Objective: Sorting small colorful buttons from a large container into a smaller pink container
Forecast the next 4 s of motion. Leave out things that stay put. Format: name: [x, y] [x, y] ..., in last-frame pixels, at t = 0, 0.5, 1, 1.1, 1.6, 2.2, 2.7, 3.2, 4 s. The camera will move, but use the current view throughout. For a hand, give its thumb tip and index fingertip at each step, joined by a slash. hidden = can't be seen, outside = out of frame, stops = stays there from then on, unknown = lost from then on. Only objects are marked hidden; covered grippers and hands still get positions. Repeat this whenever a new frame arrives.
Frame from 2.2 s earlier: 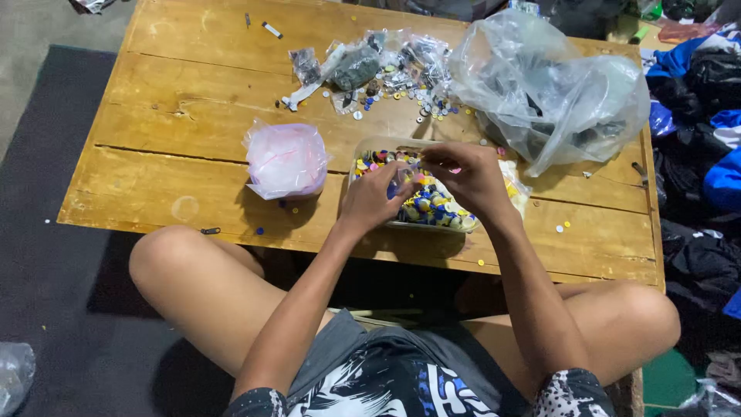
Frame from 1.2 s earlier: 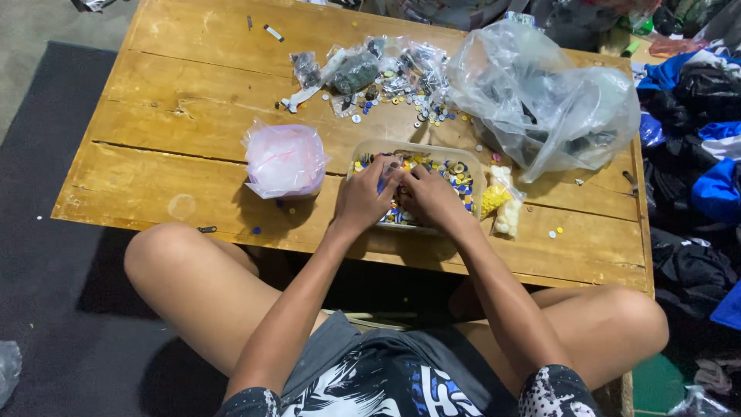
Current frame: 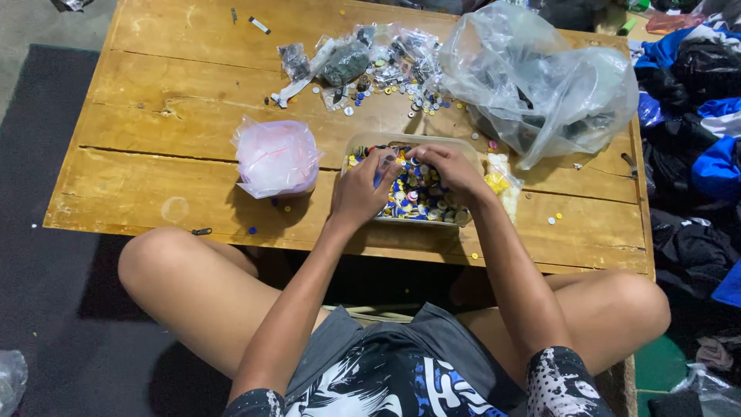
right hand: [417, 146]/[412, 148] [419, 142]/[416, 158] [425, 137]/[415, 146] [420, 147]/[414, 145] [413, 166]/[407, 154] [415, 154]/[412, 151] [426, 161]/[414, 141] [421, 166]/[418, 149] [434, 140]/[429, 141]

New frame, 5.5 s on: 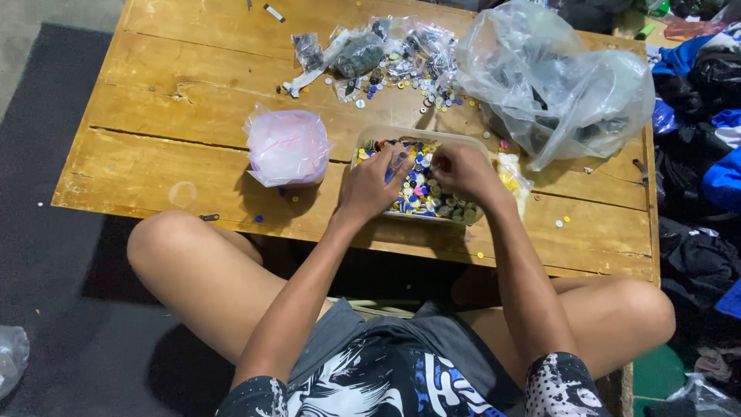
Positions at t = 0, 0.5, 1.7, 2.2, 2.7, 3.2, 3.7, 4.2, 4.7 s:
left hand: [411, 164]/[404, 159] [413, 163]/[404, 160] [411, 161]/[405, 157] [409, 161]/[404, 155] [413, 169]/[406, 156] [409, 160]/[402, 153] [410, 162]/[403, 153] [414, 171]/[406, 157] [408, 179]/[406, 162]
right hand: [435, 175]/[435, 165] [432, 162]/[429, 150] [450, 138]/[447, 131] [423, 166]/[419, 159] [422, 141]/[422, 138] [414, 166]/[411, 158] [419, 176]/[414, 169] [432, 151]/[427, 141] [419, 161]/[410, 150]

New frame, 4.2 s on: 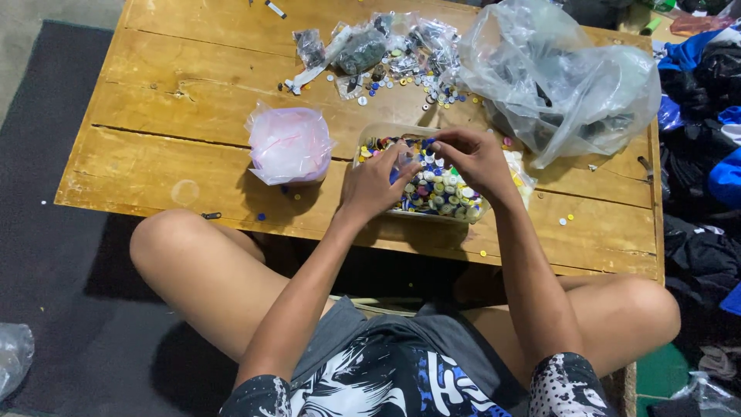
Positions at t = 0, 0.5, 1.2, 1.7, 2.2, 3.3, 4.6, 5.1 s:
small clear plastic bag of blue buttons: [401, 162] [403, 167] [406, 167] [386, 155] [380, 143] [392, 155] stops
left hand: [416, 169]/[409, 154] [411, 177]/[409, 160] [409, 181]/[410, 159] [405, 150]/[397, 145] [392, 155]/[372, 111] [406, 157]/[397, 135] [409, 156]/[402, 142] [411, 157]/[402, 144]
right hand: [434, 149]/[430, 138] [422, 158]/[412, 147] [425, 160]/[413, 147] [442, 161]/[435, 157] [415, 174]/[402, 158] [423, 162]/[417, 150] [424, 163]/[419, 149] [445, 153]/[442, 147]

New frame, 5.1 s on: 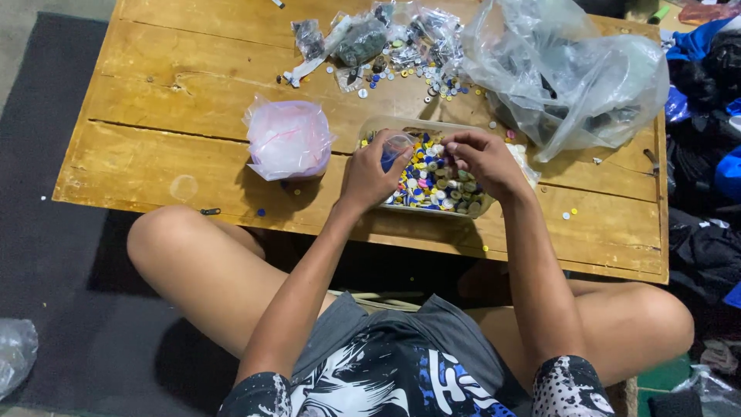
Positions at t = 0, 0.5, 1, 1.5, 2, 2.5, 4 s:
small clear plastic bag of blue buttons: [395, 152] [401, 160] [412, 172] [411, 174] [411, 169] [414, 173] [413, 166]
left hand: [413, 151]/[404, 137] [420, 161]/[410, 150] [412, 185]/[416, 165] [417, 188]/[418, 163] [419, 184]/[417, 164] [422, 185]/[421, 163] [430, 174]/[413, 171]
right hand: [448, 147]/[444, 141] [436, 155]/[433, 142] [433, 167]/[424, 157] [423, 174]/[419, 163] [422, 157]/[414, 149] [430, 162]/[417, 147] [433, 153]/[420, 125]

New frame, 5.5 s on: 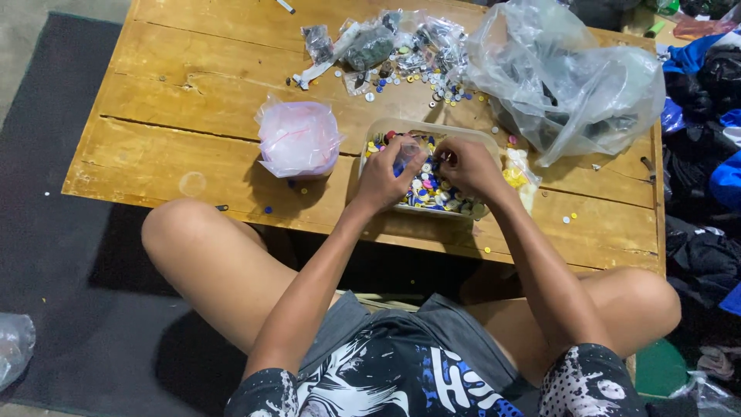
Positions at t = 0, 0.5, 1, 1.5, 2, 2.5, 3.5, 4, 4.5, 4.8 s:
left hand: [427, 157]/[420, 151] [428, 156]/[420, 153] [427, 157]/[419, 151] [428, 157]/[420, 150] [429, 156]/[422, 152] [429, 156]/[420, 152] [429, 157]/[421, 151] [430, 158]/[422, 151] [430, 168]/[422, 158] [425, 179]/[425, 159]
right hand: [442, 168]/[437, 156] [441, 166]/[440, 156] [433, 173]/[431, 160] [438, 162]/[436, 150] [445, 155]/[442, 149] [442, 149]/[438, 143] [426, 174]/[434, 168] [441, 154]/[438, 157] [457, 138]/[455, 137] [440, 149]/[438, 150]

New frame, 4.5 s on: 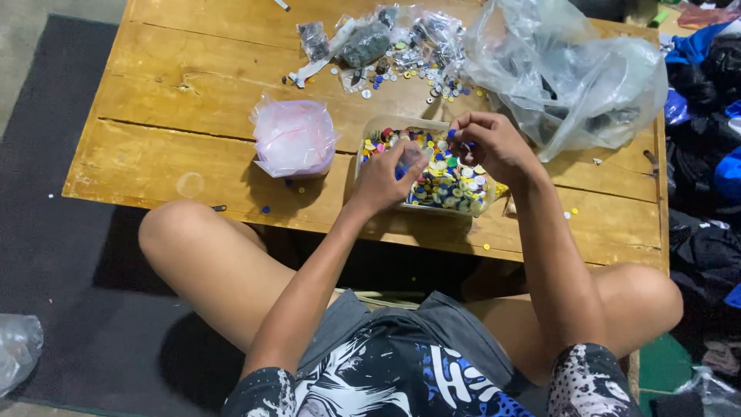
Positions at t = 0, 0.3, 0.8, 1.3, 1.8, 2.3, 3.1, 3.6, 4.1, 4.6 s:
left hand: [425, 165]/[417, 155] [421, 176]/[421, 156] [426, 175]/[421, 160] [422, 176]/[421, 159] [423, 173]/[415, 163] [423, 156]/[420, 151] [421, 177]/[421, 139] [415, 180]/[415, 162] [411, 180]/[411, 166] [425, 170]/[424, 146]
right hand: [452, 135]/[450, 133] [435, 146]/[433, 147] [425, 158]/[425, 157] [427, 157]/[418, 146] [425, 156]/[415, 142] [458, 138]/[449, 114] [448, 136]/[440, 118] [430, 140]/[425, 115] [427, 143]/[421, 112] [440, 130]/[435, 109]

